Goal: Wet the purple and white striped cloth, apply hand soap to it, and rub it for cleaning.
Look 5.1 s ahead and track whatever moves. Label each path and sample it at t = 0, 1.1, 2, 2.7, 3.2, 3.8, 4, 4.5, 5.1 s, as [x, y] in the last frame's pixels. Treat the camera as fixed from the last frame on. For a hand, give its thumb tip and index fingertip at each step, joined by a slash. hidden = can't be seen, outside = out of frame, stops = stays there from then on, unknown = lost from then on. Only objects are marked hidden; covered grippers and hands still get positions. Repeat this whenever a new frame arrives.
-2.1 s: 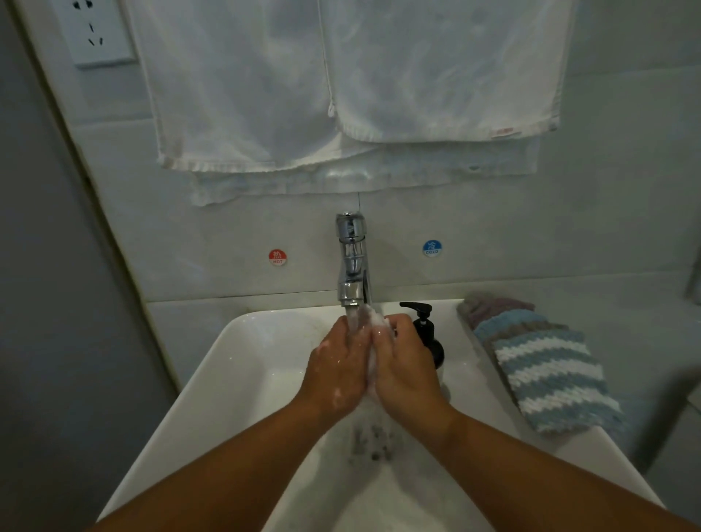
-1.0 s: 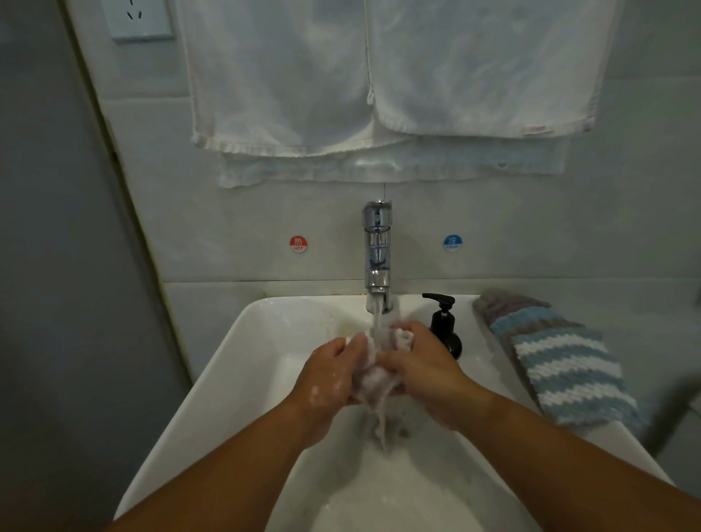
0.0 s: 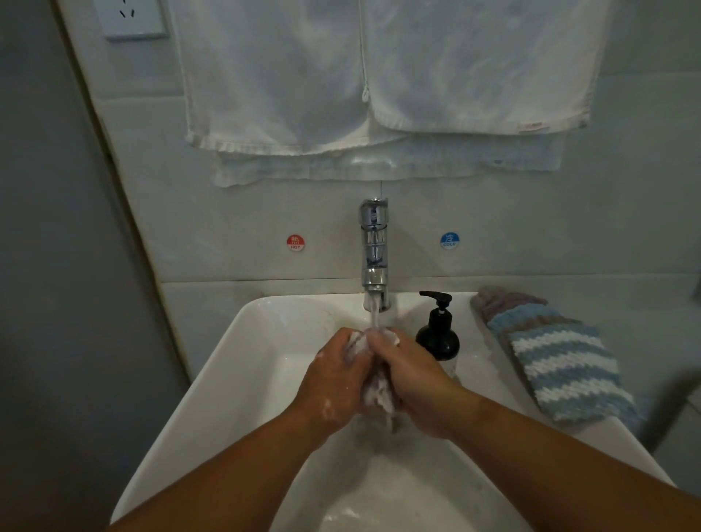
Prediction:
purple and white striped cloth: [376, 373] [374, 364] [379, 357] [385, 348] [382, 350] [370, 349] [369, 352] [365, 353] [378, 358]
left hand: [374, 335]/[376, 335] [367, 331]/[374, 340] [371, 334]/[379, 340] [370, 348]/[373, 335] [377, 331]/[370, 314] [374, 321]/[378, 329] [354, 325]/[356, 325] [338, 321]/[341, 324] [379, 323]/[379, 314]
right hand: [370, 334]/[356, 339] [369, 330]/[363, 329] [380, 323]/[377, 322] [400, 306]/[406, 314] [373, 323]/[381, 318] [368, 341]/[356, 331] [360, 343]/[366, 333] [361, 339]/[372, 328] [376, 311]/[372, 315]

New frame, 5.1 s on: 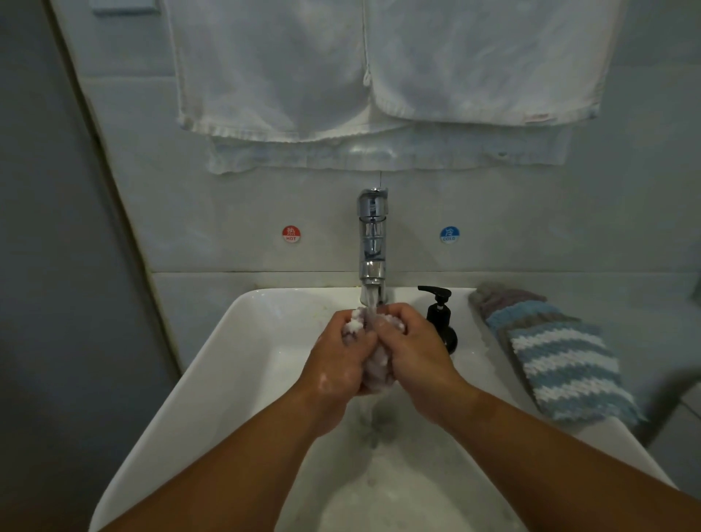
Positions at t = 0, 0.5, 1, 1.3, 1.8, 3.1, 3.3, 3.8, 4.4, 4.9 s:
left hand: [376, 318]/[376, 309] [394, 342]/[365, 314] [387, 326]/[377, 316] [353, 311]/[366, 317] [358, 309]/[373, 324] [358, 319]/[367, 326] [361, 315]/[378, 341] [375, 324]/[374, 331] [362, 314]/[375, 337] [357, 316]/[366, 329]
right hand: [373, 305]/[369, 309] [390, 308]/[382, 310] [388, 304]/[381, 306] [366, 316]/[355, 316] [375, 307]/[369, 328] [371, 318]/[363, 323] [375, 313]/[357, 343] [369, 328]/[364, 322] [371, 320]/[361, 334] [368, 322]/[358, 340]

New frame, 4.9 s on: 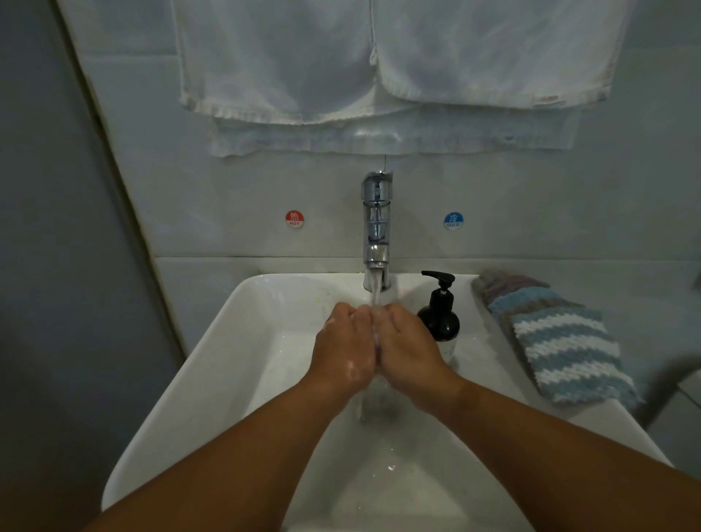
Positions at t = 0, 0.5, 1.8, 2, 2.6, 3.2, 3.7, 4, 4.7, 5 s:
purple and white striped cloth: [376, 344] [380, 335] [377, 342] [377, 343] [377, 343] [377, 342] [375, 222] [373, 226] [372, 278] [371, 298]
left hand: [360, 300]/[369, 313] [371, 300]/[377, 311] [362, 294]/[379, 323] [361, 293]/[378, 328] [363, 299]/[380, 324] [379, 311]/[380, 327] [366, 190]/[362, 186] [366, 197]/[370, 198] [365, 302]/[377, 316] [365, 304]/[371, 338]
right hand: [370, 306]/[361, 323] [385, 298]/[376, 307] [379, 294]/[365, 324] [377, 294]/[360, 322] [371, 301]/[360, 323] [372, 320]/[364, 324] [383, 187]/[381, 146] [383, 194]/[374, 161] [374, 304]/[367, 321] [369, 313]/[365, 338]

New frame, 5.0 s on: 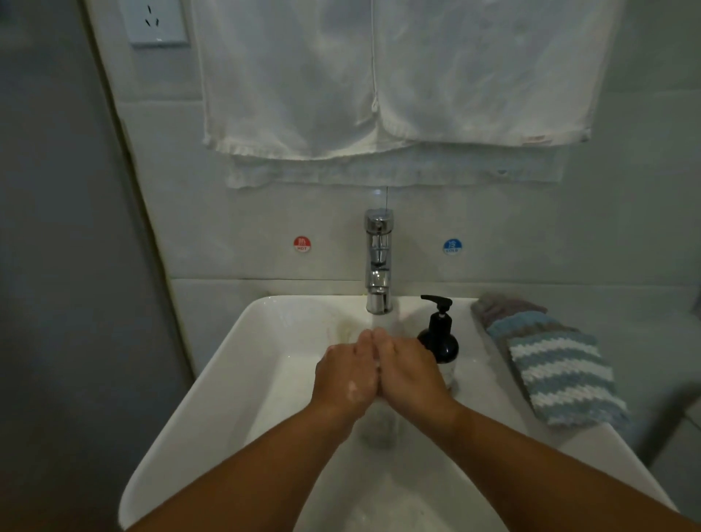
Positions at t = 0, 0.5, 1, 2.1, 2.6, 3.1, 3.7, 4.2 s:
purple and white striped cloth: [373, 320] [372, 350] hidden [372, 349] [353, 340] [370, 328] [380, 334] [385, 330]
left hand: [367, 326]/[373, 359] [355, 322]/[371, 333] [364, 332]/[371, 340] [328, 303]/[329, 307] [276, 290]/[283, 297] [304, 311]/[306, 305] [303, 307]/[304, 301] [297, 309]/[306, 296]
right hand: [371, 335]/[368, 358] [379, 325]/[368, 339] [365, 350]/[362, 329] [404, 348]/[404, 357] [409, 329]/[409, 332] [447, 290]/[435, 303] [446, 284]/[447, 296] [468, 292]/[458, 295]

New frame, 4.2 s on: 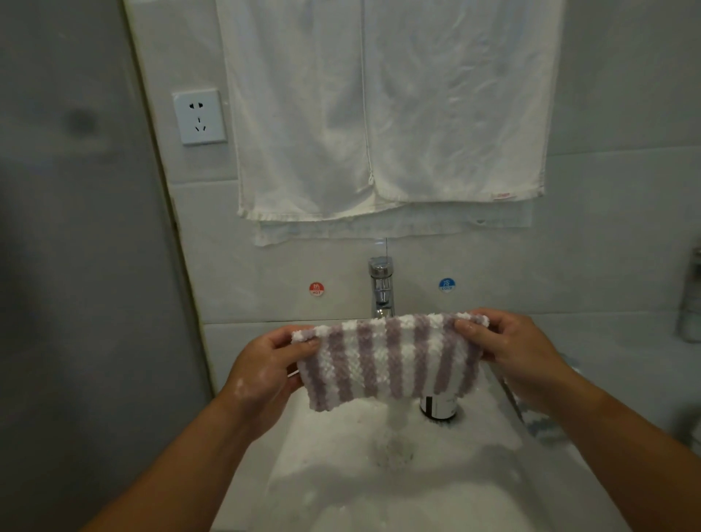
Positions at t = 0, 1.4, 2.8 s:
purple and white striped cloth: [389, 359] [382, 397] [561, 414]
left hand: [316, 344]/[323, 333] [368, 355]/[365, 352] [526, 366]/[512, 380]
right hand: [455, 324]/[447, 327] [402, 362]/[387, 363] [580, 369]/[586, 401]

